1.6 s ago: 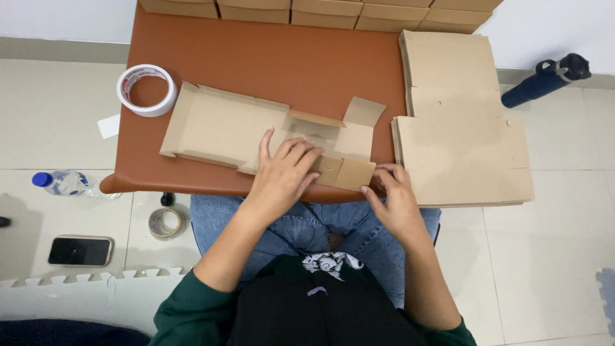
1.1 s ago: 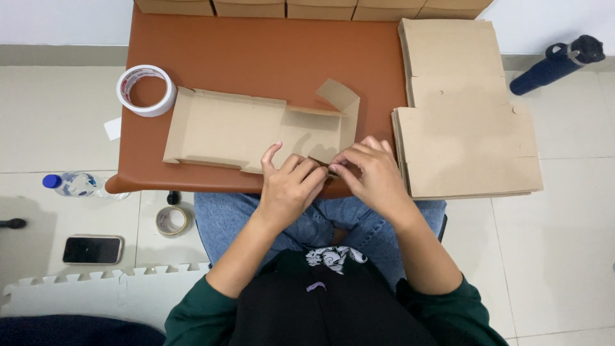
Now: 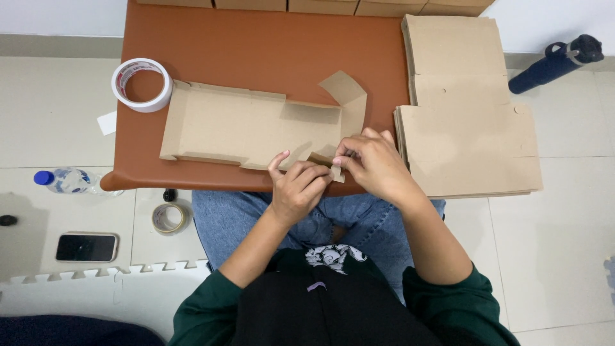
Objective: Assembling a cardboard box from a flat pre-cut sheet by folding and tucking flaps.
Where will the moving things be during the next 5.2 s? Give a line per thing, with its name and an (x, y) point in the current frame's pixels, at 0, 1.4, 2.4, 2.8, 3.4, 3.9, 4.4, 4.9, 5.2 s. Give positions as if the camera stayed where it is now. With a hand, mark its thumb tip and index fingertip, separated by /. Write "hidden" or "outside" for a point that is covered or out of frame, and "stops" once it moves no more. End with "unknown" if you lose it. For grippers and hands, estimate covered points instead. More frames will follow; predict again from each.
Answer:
brown folding cardboard box: (261, 126) (259, 129) (293, 93) (293, 104) (300, 105) (302, 112) stops
left hand: (331, 176)/(328, 182) (333, 165)/(326, 166) (314, 180)/(305, 151) (326, 184)/(326, 184) (297, 166)/(291, 171) (269, 182)/(265, 187) (268, 173)/(265, 177) (264, 172)/(263, 175) (264, 171)/(262, 174)
right hand: (335, 161)/(340, 164) (338, 159)/(340, 160) (361, 163)/(339, 152) (348, 166)/(334, 162) (331, 179)/(322, 180) (302, 181)/(301, 180) (277, 187)/(280, 192) (276, 185)/(280, 189) (275, 181)/(278, 185)

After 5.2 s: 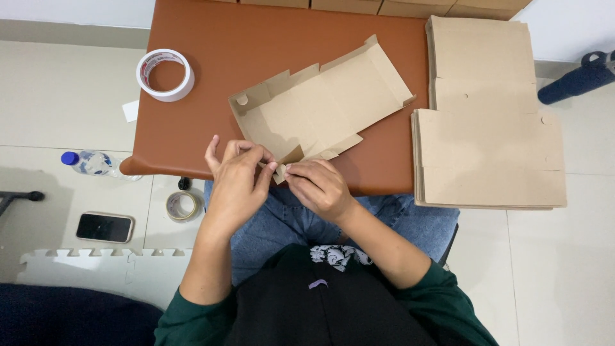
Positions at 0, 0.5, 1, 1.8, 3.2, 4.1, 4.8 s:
brown folding cardboard box: (317, 108) (316, 107) (316, 107) (317, 102) (315, 108) (304, 115) (308, 117)
left hand: (275, 165)/(273, 168) (275, 164)/(274, 163) (276, 164)/(276, 165) (277, 175)/(269, 167) (301, 156)/(305, 158) (300, 170)/(303, 176) (299, 172)/(304, 177)
right hand: (285, 176)/(288, 180) (283, 175)/(287, 179) (279, 171)/(286, 179) (280, 157)/(274, 160) (347, 142)/(344, 141) (304, 154)/(306, 157) (304, 156)/(308, 157)

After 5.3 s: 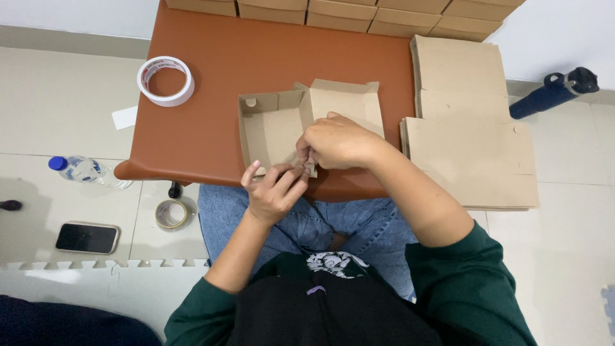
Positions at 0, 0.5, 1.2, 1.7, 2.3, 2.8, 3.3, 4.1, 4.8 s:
brown folding cardboard box: (309, 120) (311, 118) (307, 116) (315, 118) (301, 111) (301, 112) (296, 109) (302, 112) (303, 109)
left hand: (302, 169)/(304, 177) (295, 174)/(295, 165) (304, 162)/(296, 155) (252, 163)/(262, 167) (319, 171)/(326, 167) (296, 154)/(291, 159) (276, 148)/(273, 145) (306, 150)/(303, 152) (311, 144)/(305, 145)
right hand: (313, 157)/(310, 164) (310, 158)/(305, 164) (311, 165)/(309, 160) (350, 123)/(352, 130) (332, 159)/(325, 146) (318, 154)/(317, 152) (327, 153)/(325, 154) (312, 167)/(314, 170) (314, 161)/(316, 167)

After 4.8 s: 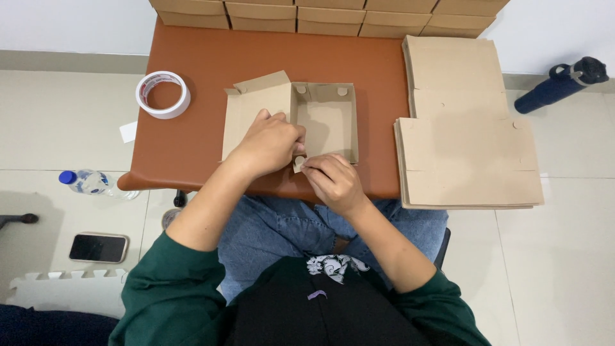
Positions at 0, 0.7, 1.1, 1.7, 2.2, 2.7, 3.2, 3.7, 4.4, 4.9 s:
brown folding cardboard box: (292, 115) (292, 114) (291, 114) (290, 119) (298, 116) (310, 118) stops
left hand: (302, 149)/(297, 150) (305, 155)/(304, 157) (296, 164)/(294, 152) (302, 160)/(299, 155) (298, 172)/(296, 143) (267, 180)/(267, 179) (262, 177)/(267, 173) (257, 171)/(257, 165) (269, 166)/(268, 168) (274, 167)/(274, 167)
right hand: (304, 166)/(307, 172) (308, 157)/(311, 166) (311, 142)/(305, 140) (310, 155)/(303, 152) (325, 155)/(325, 156) (339, 151)/(338, 150) (284, 168)/(282, 167) (284, 171)/(281, 177) stops

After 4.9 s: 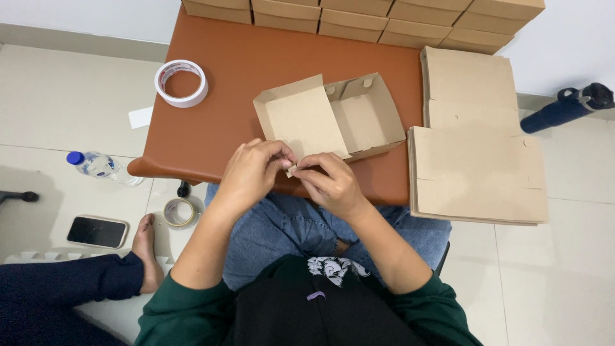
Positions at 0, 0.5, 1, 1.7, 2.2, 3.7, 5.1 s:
brown folding cardboard box: (331, 118) (330, 114) (330, 111) (337, 120) (340, 141) (355, 131) (354, 126)
left hand: (291, 164)/(291, 163) (293, 173)/(293, 154) (303, 178)/(299, 160) (294, 181)/(305, 172) (287, 176)/(293, 177) (389, 190)/(384, 195) (384, 185)/(382, 188)
right hand: (299, 167)/(295, 175) (309, 165)/(299, 164) (302, 160)/(296, 162) (316, 172)/(314, 176) (395, 185)/(382, 195) (398, 184)/(397, 182) (394, 182)/(395, 188)

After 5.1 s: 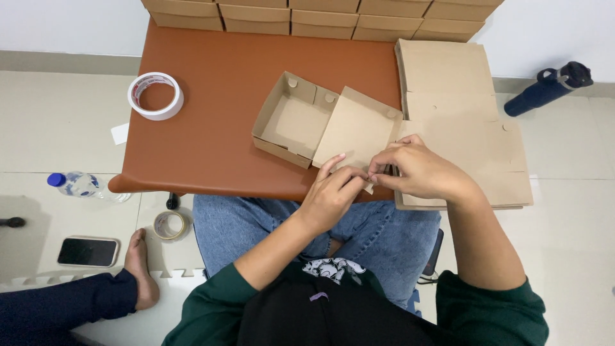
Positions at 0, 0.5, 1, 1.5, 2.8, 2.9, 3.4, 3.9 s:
brown folding cardboard box: (329, 127) (325, 125) (322, 124) (320, 112) (309, 120) (308, 125) (308, 137) (308, 137)
left hand: (364, 183)/(362, 186) (367, 177)/(373, 169) (366, 170)/(369, 162) (251, 149)/(265, 154) (259, 105)/(263, 86) (260, 110)/(264, 91) (259, 137)/(270, 119) (271, 168)/(273, 143)
right hand: (373, 179)/(375, 185) (377, 176)/(378, 176) (373, 175)/(374, 171) (400, 115)/(392, 120) (370, 93)/(366, 68) (368, 100)/(360, 79) (353, 156)/(342, 152) (351, 164)/(339, 153)

